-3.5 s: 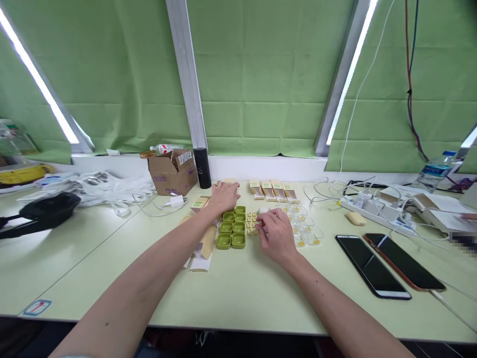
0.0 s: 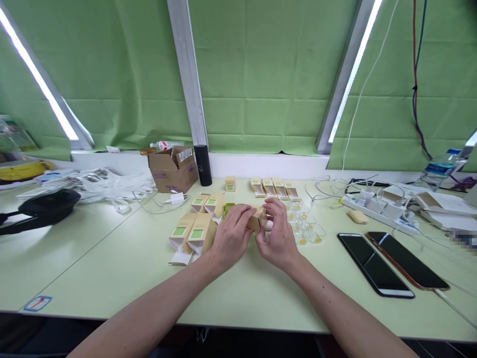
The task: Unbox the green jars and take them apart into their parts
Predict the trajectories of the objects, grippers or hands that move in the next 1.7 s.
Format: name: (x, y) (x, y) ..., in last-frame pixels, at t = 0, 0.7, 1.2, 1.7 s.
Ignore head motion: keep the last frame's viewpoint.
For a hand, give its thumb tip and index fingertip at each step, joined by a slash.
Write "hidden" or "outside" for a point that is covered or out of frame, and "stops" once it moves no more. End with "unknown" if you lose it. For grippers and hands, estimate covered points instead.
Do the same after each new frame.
left hand: (246, 227)/(257, 212) (249, 224)/(247, 207) (249, 223)/(253, 206) (247, 224)/(253, 201)
right hand: (262, 230)/(263, 207) (274, 213)/(285, 197) (267, 229)/(250, 223) (271, 215)/(264, 209)

